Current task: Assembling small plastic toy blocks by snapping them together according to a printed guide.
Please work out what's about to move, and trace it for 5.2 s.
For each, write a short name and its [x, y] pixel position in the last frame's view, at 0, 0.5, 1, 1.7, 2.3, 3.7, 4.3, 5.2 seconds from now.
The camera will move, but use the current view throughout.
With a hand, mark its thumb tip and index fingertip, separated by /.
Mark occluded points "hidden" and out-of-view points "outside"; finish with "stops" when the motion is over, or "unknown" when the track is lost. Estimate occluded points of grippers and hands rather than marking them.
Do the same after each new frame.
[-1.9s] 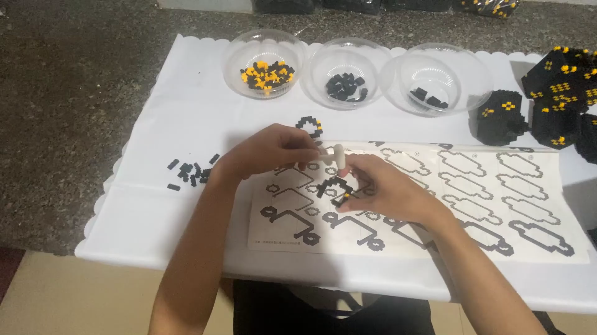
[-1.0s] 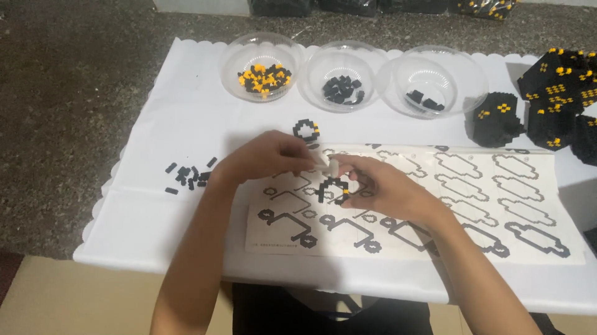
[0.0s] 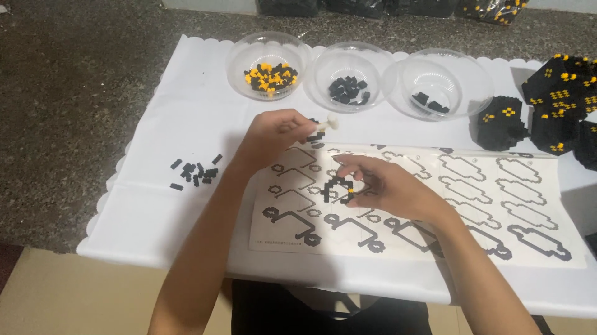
small white toy hammer: [327, 124] [326, 120] [328, 123] [329, 124] [329, 123] [341, 155] [338, 156] [336, 161]
left hand: [315, 130]/[315, 131] [310, 125]/[312, 126] [314, 124]/[314, 128] [315, 123]/[315, 128] [315, 124]/[315, 128] [322, 152]/[322, 153] [318, 154]/[318, 154] [319, 158]/[316, 160]

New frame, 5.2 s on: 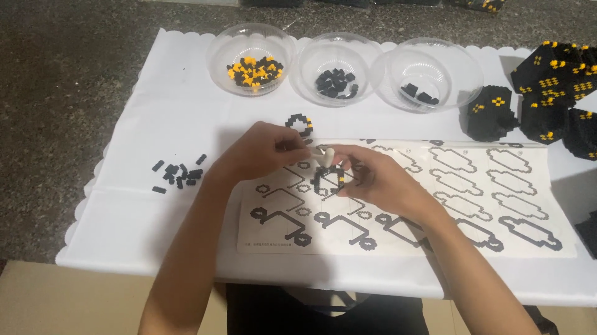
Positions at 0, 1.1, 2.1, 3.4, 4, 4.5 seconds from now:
small white toy hammer: [325, 157] [334, 167] [334, 169] [314, 137] [346, 164] [330, 153]
left hand: [307, 155]/[304, 157] [315, 163]/[313, 166] [317, 161]/[315, 165] [295, 136]/[296, 138] [326, 158]/[323, 165] [314, 152]/[312, 153]
right hand: [342, 194]/[327, 157] [345, 200]/[332, 153] [349, 194]/[336, 156] [340, 195]/[334, 159] [344, 197]/[340, 147] [338, 196]/[338, 152]

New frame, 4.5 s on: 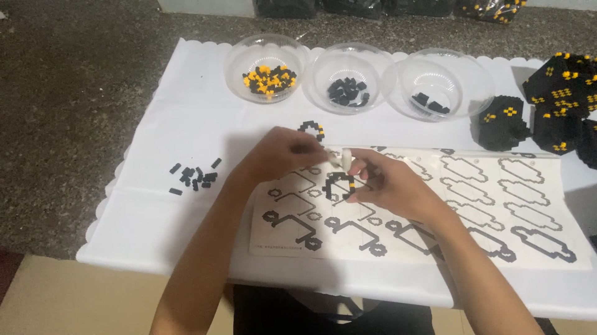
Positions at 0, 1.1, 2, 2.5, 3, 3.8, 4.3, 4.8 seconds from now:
small white toy hammer: [341, 159] [261, 130] stops
black and yellow block ring: [339, 186] [345, 159] [364, 147] [355, 157] [357, 152] [355, 155] stops
thin black toy brick: hidden hidden [341, 130] [343, 141] [351, 140] [349, 147] stops
left hand: [326, 158]/[324, 159] [215, 167]/[225, 153] [332, 135]/[335, 126] [341, 147]/[342, 134] [350, 148]/[347, 128] [357, 151]/[356, 135] [350, 150]/[349, 132] [352, 149]/[349, 129]
right hand: [349, 202]/[350, 158] [354, 180]/[353, 155] [356, 169]/[362, 133] [361, 153]/[352, 143] stops

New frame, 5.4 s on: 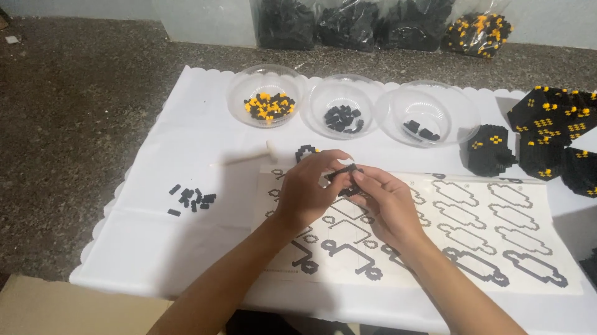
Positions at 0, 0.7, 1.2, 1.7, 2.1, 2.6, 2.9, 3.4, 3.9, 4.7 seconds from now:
right hand: [356, 174]/[349, 169] [352, 180]/[351, 174] [361, 170]/[357, 169] [366, 167]/[355, 168] [365, 167]/[356, 167] [363, 169]/[354, 170] [362, 171]/[356, 169] [362, 170]/[358, 169] [359, 172]/[356, 170] [353, 174]/[348, 169]

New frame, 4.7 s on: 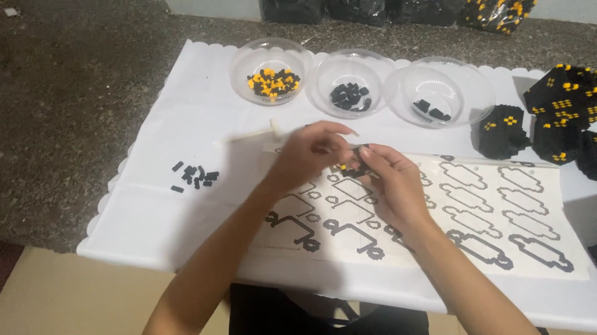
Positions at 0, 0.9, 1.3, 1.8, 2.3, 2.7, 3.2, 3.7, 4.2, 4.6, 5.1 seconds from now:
small white toy hammer: [263, 132] [323, 158] [335, 174] [330, 169] [328, 181] [337, 178] [338, 176] [333, 125] [341, 138] [342, 140] [337, 134]
black and yellow block ring: [354, 162] [340, 188] [341, 189] [341, 189] [343, 189] [342, 190] [343, 189] [338, 173] [346, 168] [348, 167] [346, 159]
left hand: [349, 156]/[351, 134] [308, 156]/[312, 158] [324, 171]/[322, 174] [319, 167]/[317, 168] [315, 176]/[310, 177] [327, 177]/[324, 177] [328, 175]/[325, 176] [331, 141]/[330, 133] [333, 154]/[334, 145] [336, 162]/[337, 149] [333, 158]/[333, 142]
right hand: [360, 151]/[355, 146] [335, 208]/[333, 164] [333, 208]/[335, 162] [333, 208]/[332, 161] [336, 207]/[334, 161] [333, 207]/[333, 158] [333, 206]/[333, 158] [340, 197]/[348, 136] [357, 176]/[375, 124] [358, 171]/[370, 132] [364, 163]/[364, 146]

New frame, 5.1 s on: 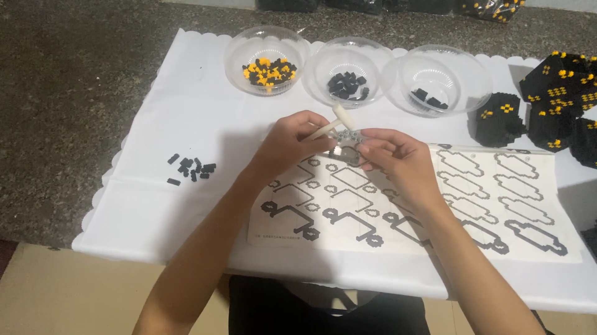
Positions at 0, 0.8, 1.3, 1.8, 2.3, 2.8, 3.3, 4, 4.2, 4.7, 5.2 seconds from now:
small white toy hammer: [336, 122] [335, 120] [328, 121] [329, 152] [328, 132] [332, 144] [332, 150] [330, 150] [335, 152] [333, 158] [333, 166]
black and yellow block ring: [345, 147] [346, 146] [341, 162] [339, 166] [337, 173] stops
left hand: [331, 146]/[331, 131] [332, 138]/[330, 129] [318, 128]/[318, 125] [318, 153]/[319, 147] [315, 134]/[318, 132] [318, 146]/[319, 143] [320, 149]/[321, 147] [320, 150]/[314, 150] [324, 153]/[320, 153] [322, 157]/[317, 159] [322, 164]/[321, 167]
right hand: [363, 150]/[363, 134] [366, 150]/[365, 134] [356, 167]/[352, 156] [352, 179]/[348, 154] [347, 188]/[344, 163] [344, 187]/[344, 163] [344, 188]/[341, 161] [344, 189]/[342, 153] [346, 188]/[345, 153] stops

